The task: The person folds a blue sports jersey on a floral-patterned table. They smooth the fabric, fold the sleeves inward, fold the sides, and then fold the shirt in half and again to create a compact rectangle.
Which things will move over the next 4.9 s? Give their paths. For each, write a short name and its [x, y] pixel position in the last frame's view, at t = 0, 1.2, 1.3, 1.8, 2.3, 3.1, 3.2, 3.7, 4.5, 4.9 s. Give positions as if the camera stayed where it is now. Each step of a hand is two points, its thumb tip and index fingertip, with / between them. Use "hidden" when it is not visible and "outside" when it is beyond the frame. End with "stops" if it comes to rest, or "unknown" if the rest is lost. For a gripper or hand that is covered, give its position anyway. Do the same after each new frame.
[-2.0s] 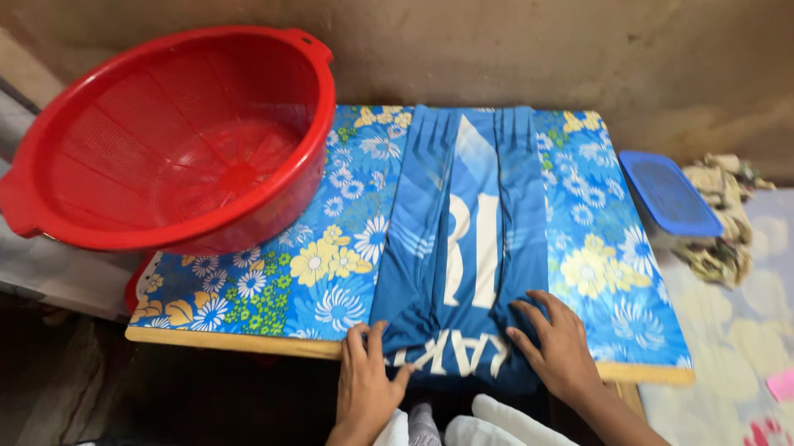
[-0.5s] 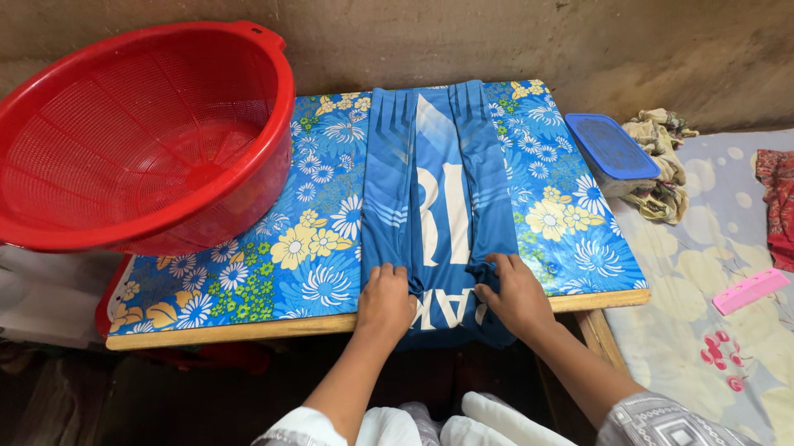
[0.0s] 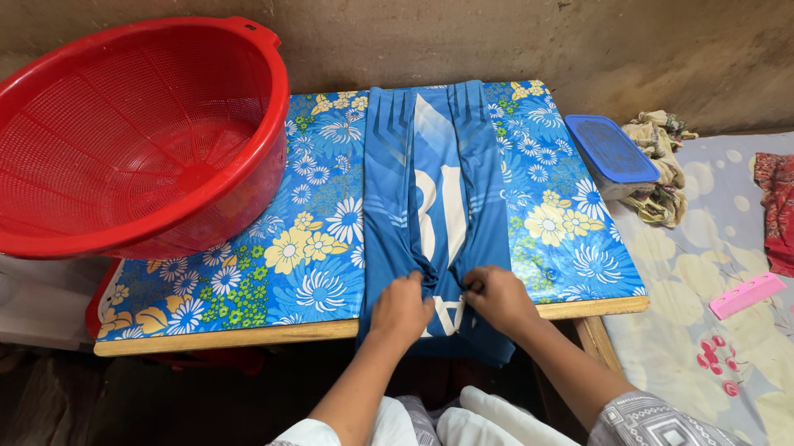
blue sports jersey: [437, 218] [441, 212] [441, 211] [436, 212] [436, 206] [428, 193] [422, 193] [415, 191] [425, 187] [424, 190]
left hand: [430, 294]/[418, 276] [488, 246]/[471, 229] [484, 250]/[470, 233] [481, 261]/[462, 262] [471, 263]/[452, 252] [468, 171]/[456, 162] [467, 165]/[456, 156] [454, 150]/[443, 143] [426, 235]/[402, 223] [416, 228]/[413, 226]
right hand: [467, 297]/[468, 282] [496, 217]/[494, 213] [493, 206]/[491, 199] [467, 174]/[472, 172] [462, 171]/[460, 173] [452, 129]/[446, 118] [446, 120]/[441, 108] [444, 111]/[436, 110] [404, 135]/[408, 137] [406, 125]/[407, 124]

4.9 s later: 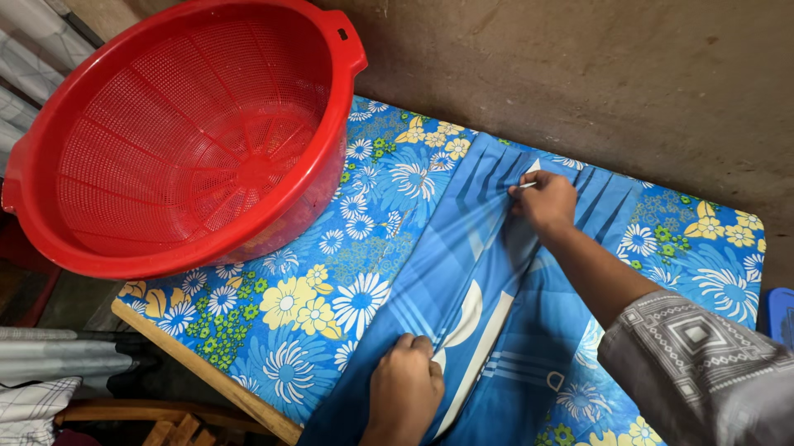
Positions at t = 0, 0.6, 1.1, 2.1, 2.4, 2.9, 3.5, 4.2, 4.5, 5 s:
blue sports jersey: [478, 304] [483, 308] [483, 316] [437, 398] [454, 397] [452, 412] outside [441, 407] [457, 373] [466, 352]
left hand: [427, 364]/[427, 356] [442, 378]/[444, 362] [440, 391]/[443, 370] outside outside/[309, 429] outside outside [316, 370]/[354, 392] [348, 381]/[368, 363] [363, 390]/[353, 377]
right hand: [515, 190]/[517, 188] [486, 225]/[484, 208] [516, 338]/[522, 316] outside outside outside outside outside outside [509, 444]/outside

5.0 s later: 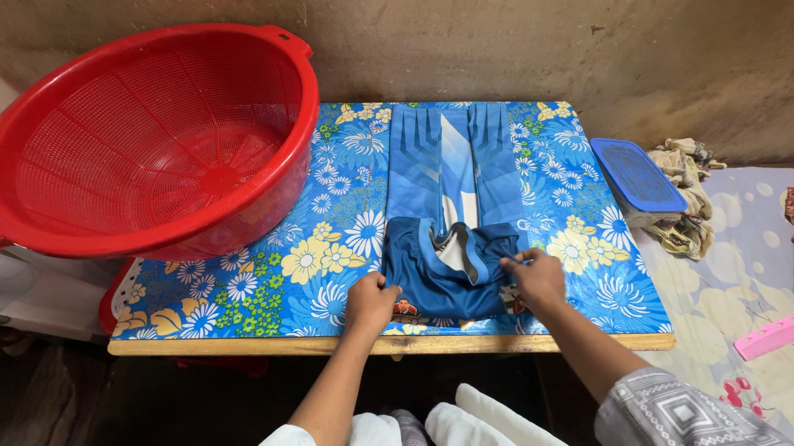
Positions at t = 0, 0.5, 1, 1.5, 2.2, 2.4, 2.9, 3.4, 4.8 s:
left hand: [397, 287]/[383, 289] [406, 259]/[372, 236] [392, 227]/[392, 227] [386, 218]/[367, 212] [419, 256]/[416, 236] [416, 254]/[414, 238] [410, 229]/[404, 202] [515, 308]/[516, 282] [515, 279]/[521, 272]
right hand: [503, 263]/[518, 266] [503, 248]/[520, 242] [519, 223]/[515, 226] [503, 208]/[505, 211] [490, 229]/[475, 221] [492, 241]/[490, 233] [479, 217]/[474, 194] [501, 209]/[502, 213] [511, 221]/[516, 224]

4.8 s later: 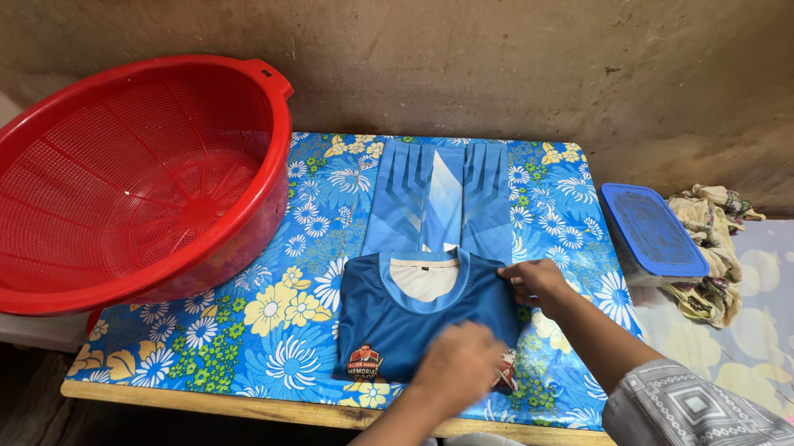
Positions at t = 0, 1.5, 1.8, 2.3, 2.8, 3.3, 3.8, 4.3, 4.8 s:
blue sports jersey: [434, 263] [439, 259] [436, 260] [435, 263] [437, 262] [433, 242] [434, 281] [437, 291] [433, 290]
left hand: [487, 358]/[495, 351] [376, 288]/[360, 298] [373, 270]/[356, 267] [383, 226]/[365, 220] [394, 175]/[381, 172] [386, 160]/[388, 160] [365, 237]/[372, 234] [380, 240]/[372, 228] [381, 269]/[343, 246]
right hand: [503, 273]/[509, 278] [501, 284]/[514, 292] [495, 274]/[507, 281] [501, 215]/[509, 209] [503, 175]/[510, 172] [507, 162]/[505, 162] [524, 238]/[507, 233] [509, 243]/[512, 232] [501, 267]/[520, 272]

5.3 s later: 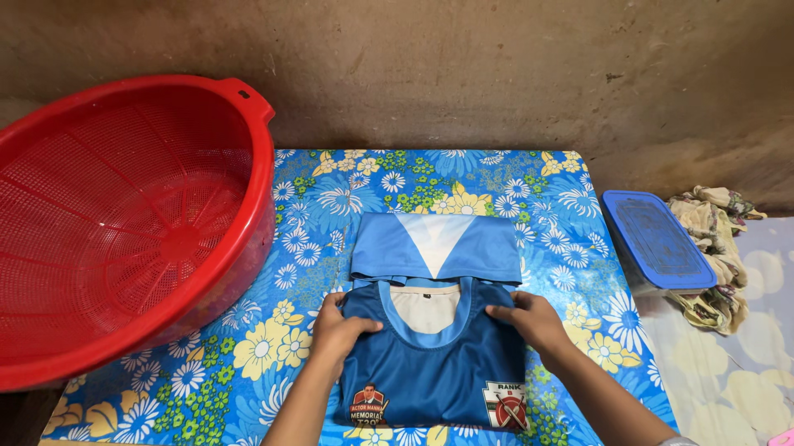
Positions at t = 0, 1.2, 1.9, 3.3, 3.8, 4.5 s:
blue sports jersey: [434, 317] [453, 347] [431, 362] [440, 326] [435, 320] [431, 327]
left hand: [377, 326]/[350, 296] outside/[391, 418] [373, 433]/[370, 370] [374, 265]/[345, 261] [366, 263]/[346, 249] [368, 231]/[343, 236]
right hand: [488, 310]/[493, 308] [537, 424]/[517, 400] [510, 411]/[504, 390] [499, 260]/[524, 238] [501, 257]/[510, 258] [493, 235]/[492, 242]

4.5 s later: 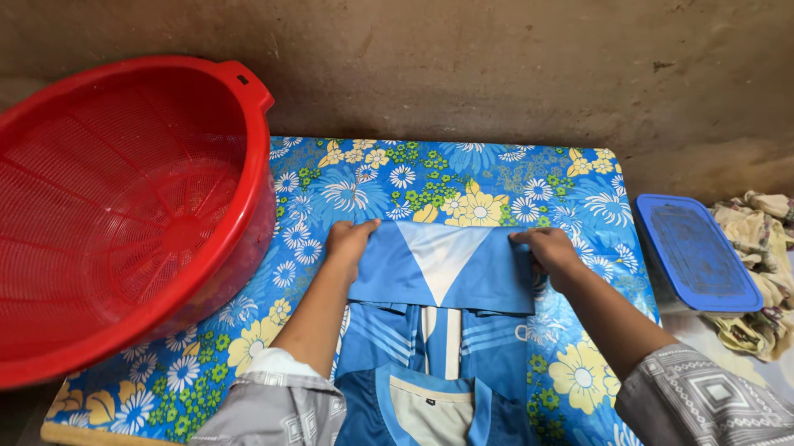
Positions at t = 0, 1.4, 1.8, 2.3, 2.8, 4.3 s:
blue sports jersey: [437, 332] [426, 241] [432, 260] [433, 264] [434, 271] [437, 343]
left hand: [376, 225]/[351, 227] [362, 178]/[361, 162] [357, 253]/[354, 240] [367, 284]/[324, 263] [374, 303]/[352, 286] outside/[367, 437]
right hand: [514, 237]/[513, 243] [527, 188]/[525, 178] [531, 278]/[530, 263] [506, 297]/[511, 289] [500, 320]/[498, 312] outside

